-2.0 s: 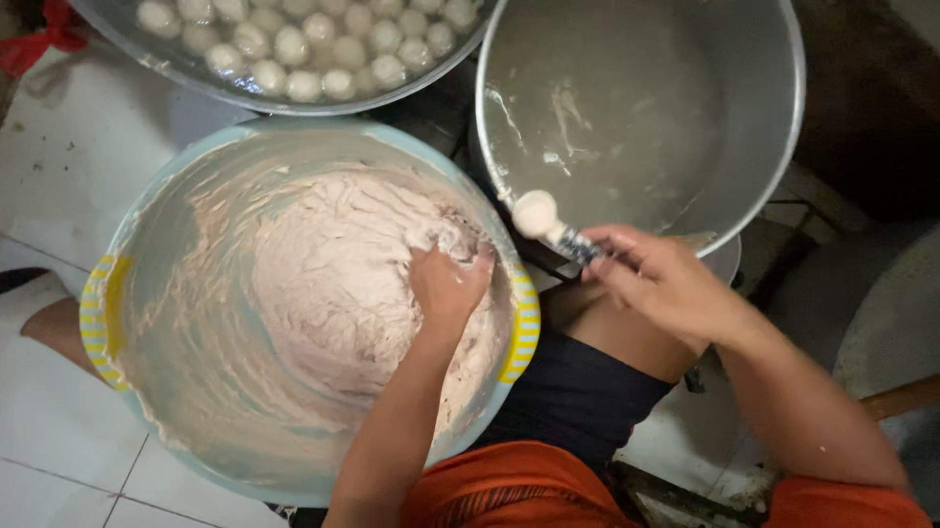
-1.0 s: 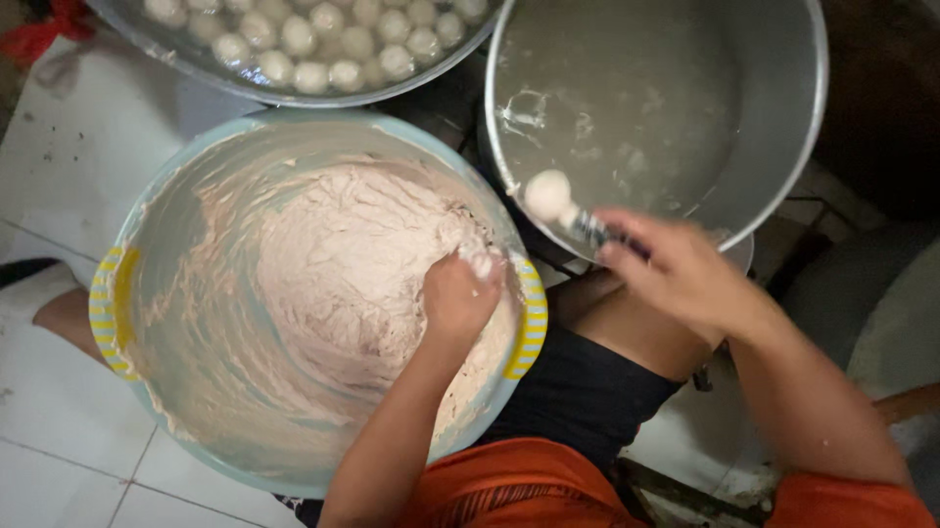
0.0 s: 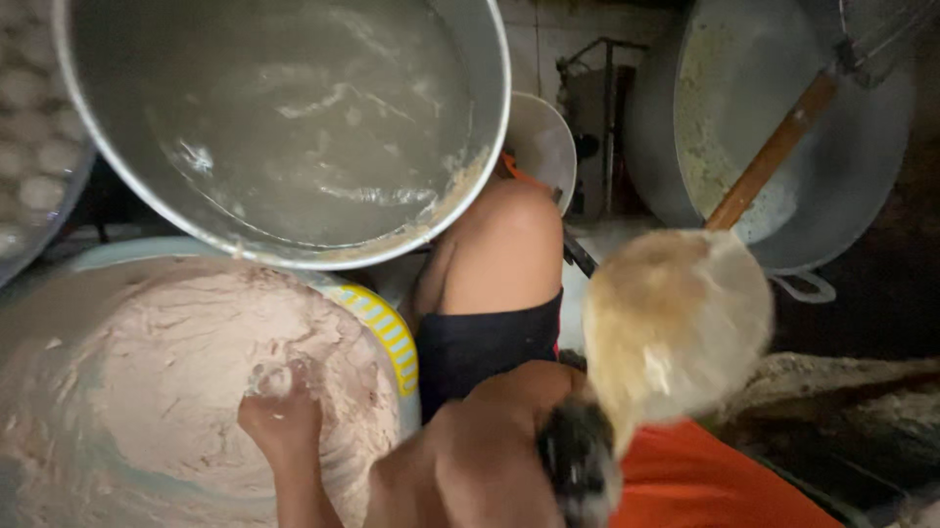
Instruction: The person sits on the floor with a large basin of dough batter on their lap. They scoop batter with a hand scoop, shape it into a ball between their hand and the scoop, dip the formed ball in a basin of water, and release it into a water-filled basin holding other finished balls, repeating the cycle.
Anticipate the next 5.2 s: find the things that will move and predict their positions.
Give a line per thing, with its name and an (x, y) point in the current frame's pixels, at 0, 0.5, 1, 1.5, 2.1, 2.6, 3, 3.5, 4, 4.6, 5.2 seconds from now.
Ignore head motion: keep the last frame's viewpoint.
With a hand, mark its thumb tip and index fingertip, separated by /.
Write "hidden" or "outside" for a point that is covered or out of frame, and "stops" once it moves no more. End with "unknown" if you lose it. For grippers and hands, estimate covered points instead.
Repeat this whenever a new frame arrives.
small scoop with black handle: (646, 367) (702, 404) (735, 405) (389, 123) (395, 92) (381, 128) (366, 265) (358, 273) (373, 247) (371, 247) (360, 139)
mass of pale pink dough: (220, 381) (221, 384) (230, 391) (290, 367) (278, 368) (273, 349) (205, 395) (238, 376) (225, 382) (263, 370) (214, 385)
left hand: (297, 362)/(286, 374) (296, 368)/(284, 379) (282, 374)/(260, 375) (141, 352)/(126, 371) (154, 388)/(161, 405) (370, 385)/(364, 348) (341, 286)/(318, 290) (361, 292)/(329, 302) (357, 273)/(345, 287) (272, 301)/(257, 339) (337, 270)/(328, 277)
right hand: (523, 346)/(485, 311) (498, 399)/(463, 370) (572, 352)/(540, 326) (402, 178)/(377, 161) (434, 100)/(424, 91) (420, 135)/(411, 116) (413, 270)/(394, 250) (408, 283)/(369, 264) (416, 254)/(387, 223) (419, 249)/(385, 235) (410, 173)/(395, 148)

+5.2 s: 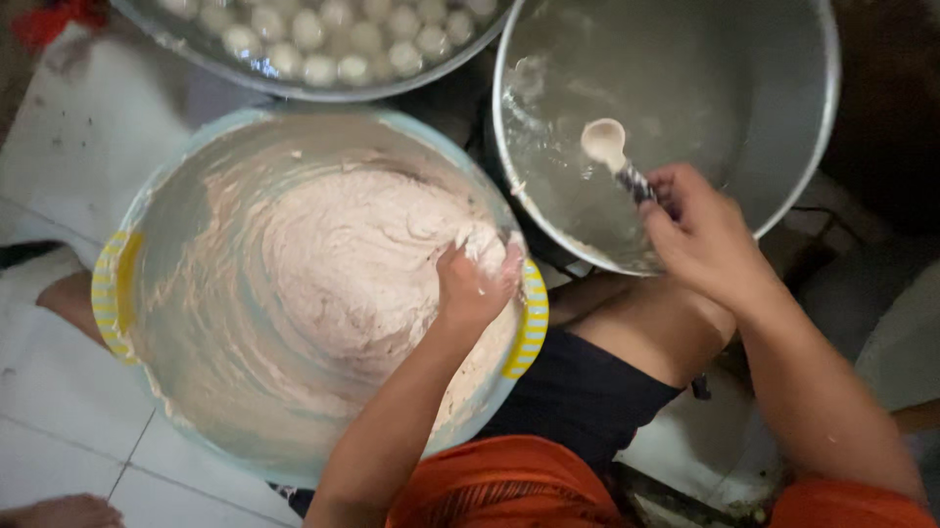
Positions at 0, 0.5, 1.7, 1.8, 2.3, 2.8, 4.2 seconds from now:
small scoop with black handle: (620, 164) (554, 254) (579, 245) (594, 205) (607, 155) (554, 254) (590, 207)
left hand: (513, 245)/(502, 245) (515, 261)/(495, 244) (413, 359)/(400, 374) (427, 354)/(419, 368) (505, 255)/(485, 255) (536, 255)/(520, 247) (454, 202)/(417, 205)
right hand: (640, 215)/(638, 189) (597, 284)/(572, 260) (616, 276)/(586, 245) (627, 241)/(605, 210) (634, 187)/(633, 153) (596, 297)/(579, 256) (625, 247)/(603, 210)

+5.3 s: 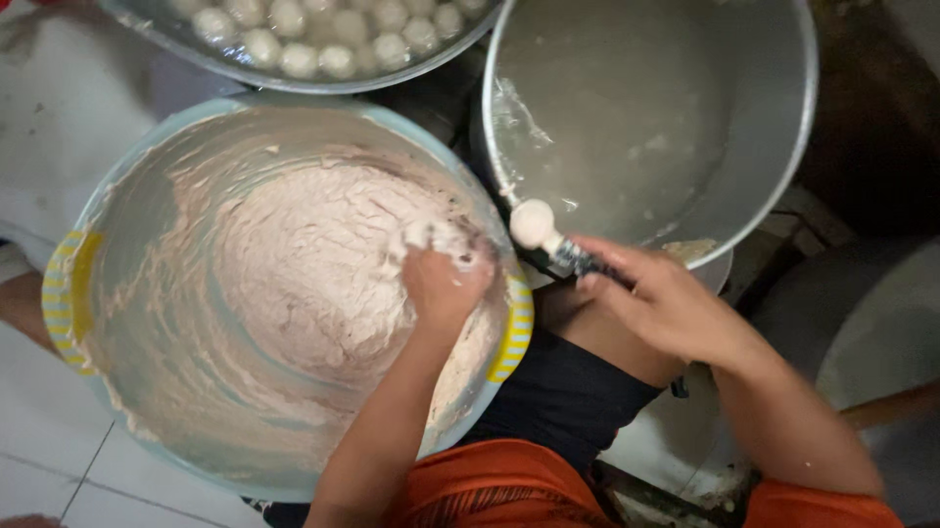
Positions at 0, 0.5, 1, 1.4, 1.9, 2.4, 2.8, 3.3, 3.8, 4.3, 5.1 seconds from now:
small scoop with black handle: (558, 246) (572, 247) (553, 264) (607, 200) (538, 290) (612, 192) (535, 289) (585, 186) (595, 217) (554, 263) (541, 285)
left hand: (487, 254)/(462, 249) (509, 261)/(505, 254) (493, 266)/(458, 249) (497, 265)/(485, 256) (516, 280)/(497, 260) (496, 270)/(486, 261) (525, 287)/(516, 277) (434, 241)/(391, 257) (516, 252)/(501, 259) (496, 261)/(466, 246) (528, 275)/(511, 264)
right hand: (592, 285)/(569, 240) (600, 279)/(586, 238) (591, 302)/(567, 265) (629, 237)/(619, 197) (574, 317)/(544, 283) (634, 231)/(627, 192) (569, 316)/(549, 276) (610, 225)/(598, 191) (626, 256)/(613, 235) (596, 297)/(566, 270) (572, 317)/(545, 280)

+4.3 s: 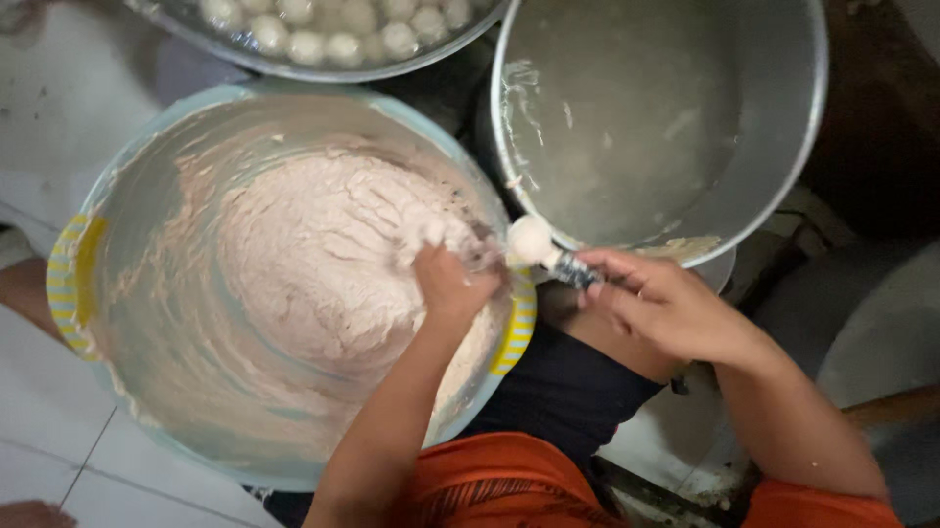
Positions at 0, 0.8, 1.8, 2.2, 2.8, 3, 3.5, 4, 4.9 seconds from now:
small scoop with black handle: (555, 258) (542, 279) (535, 287) (597, 198) (565, 254) (541, 276) (592, 209) (545, 274) (562, 261)
left hand: (498, 256)/(468, 240) (529, 270)/(512, 258) (524, 278)/(515, 266) (446, 188)/(405, 193) (519, 254)/(509, 258) (528, 271)/(518, 264) (491, 241)/(483, 248) (530, 269)/(519, 264) (525, 265)/(521, 270)
right hand: (597, 292)/(567, 264) (573, 311)/(547, 274) (568, 311)/(545, 272) (626, 238)/(610, 198) (601, 294)/(586, 250) (574, 306)/(555, 259) (622, 241)/(606, 199) (579, 309)/(562, 262) (599, 297)/(581, 254)

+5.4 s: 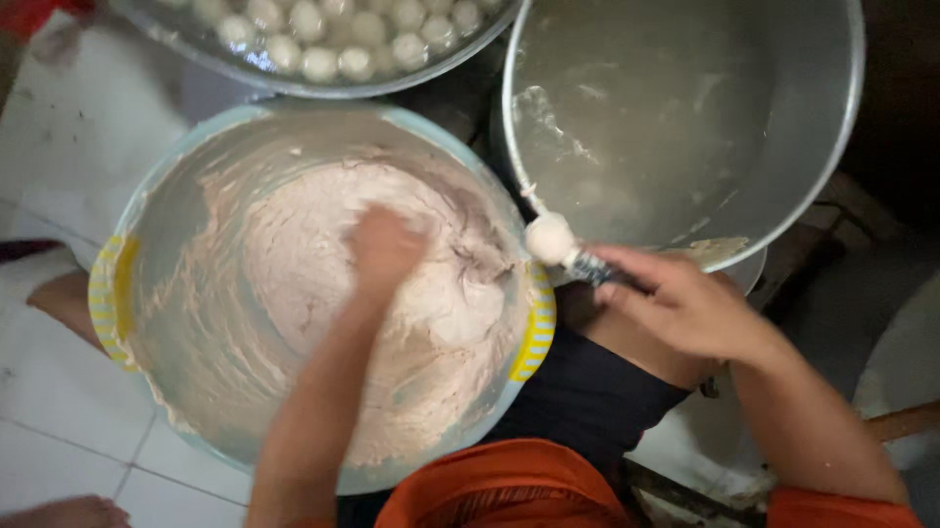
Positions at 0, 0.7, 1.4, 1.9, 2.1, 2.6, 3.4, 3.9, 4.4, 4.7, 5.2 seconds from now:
small scoop with black handle: (574, 258) (648, 166) (558, 285) (570, 260) (583, 245) (631, 171) (557, 266) (569, 248) (654, 148) (637, 190) (538, 287)
mass of pale pink dough: (370, 271) (390, 266) (382, 266) (378, 257) (383, 259) (380, 262) (375, 263) (388, 268) (392, 267) (378, 262) (379, 259)
left hand: (428, 226)/(397, 227) (394, 350)/(395, 337) (540, 278)/(519, 261) (496, 284)/(484, 261) (484, 259)/(461, 238) (421, 215)/(409, 234) (530, 259)/(512, 252) (429, 233)/(381, 236) (387, 256)/(364, 252) (504, 250)/(496, 249) (524, 281)/(504, 266)
right hand: (606, 293)/(580, 251) (669, 207)/(677, 160) (590, 318)/(579, 271) (606, 291)/(583, 261) (609, 285)/(586, 248) (648, 211)/(655, 193) (586, 298)/(574, 255) (598, 279)/(578, 247) (675, 185)/(677, 146) (650, 235)/(661, 204) (575, 317)/(552, 286)

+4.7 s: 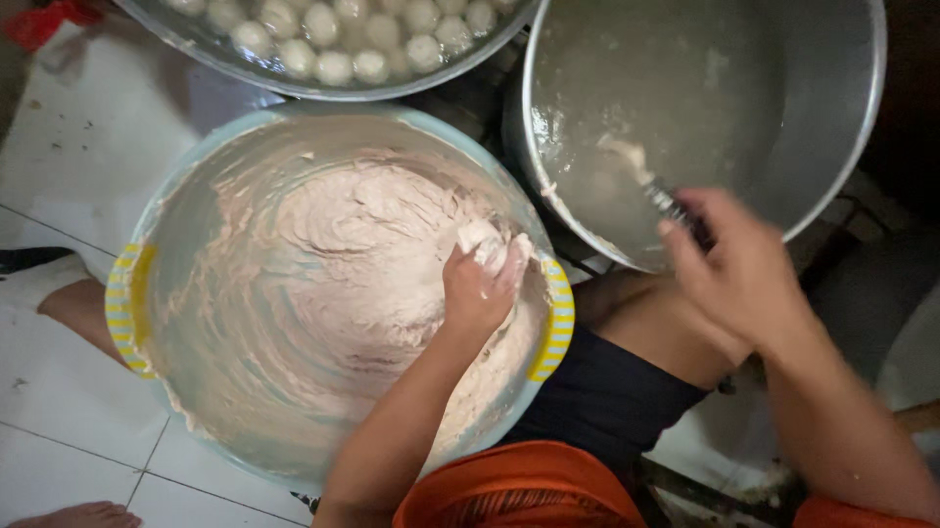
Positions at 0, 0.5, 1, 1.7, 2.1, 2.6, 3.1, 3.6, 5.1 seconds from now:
small scoop with black handle: (651, 186) (552, 286) (650, 193) (568, 268) (637, 152) (582, 256) (611, 222) (580, 266) (574, 255)
left hand: (516, 250)/(508, 249) (536, 280)/(515, 265) (522, 246)/(510, 250) (431, 257)/(407, 281) (459, 260)/(450, 251) (551, 257)/(535, 258) (518, 249)/(482, 245) (549, 262)/(525, 259) (488, 238)/(443, 228)
right hand: (666, 231)/(675, 200) (591, 316)/(566, 285) (667, 233)/(662, 193) (609, 300)/(576, 269) (666, 187)/(666, 148) (624, 294)/(615, 264) (647, 265)/(628, 231) (624, 306)/(607, 260) (614, 287)/(583, 254)

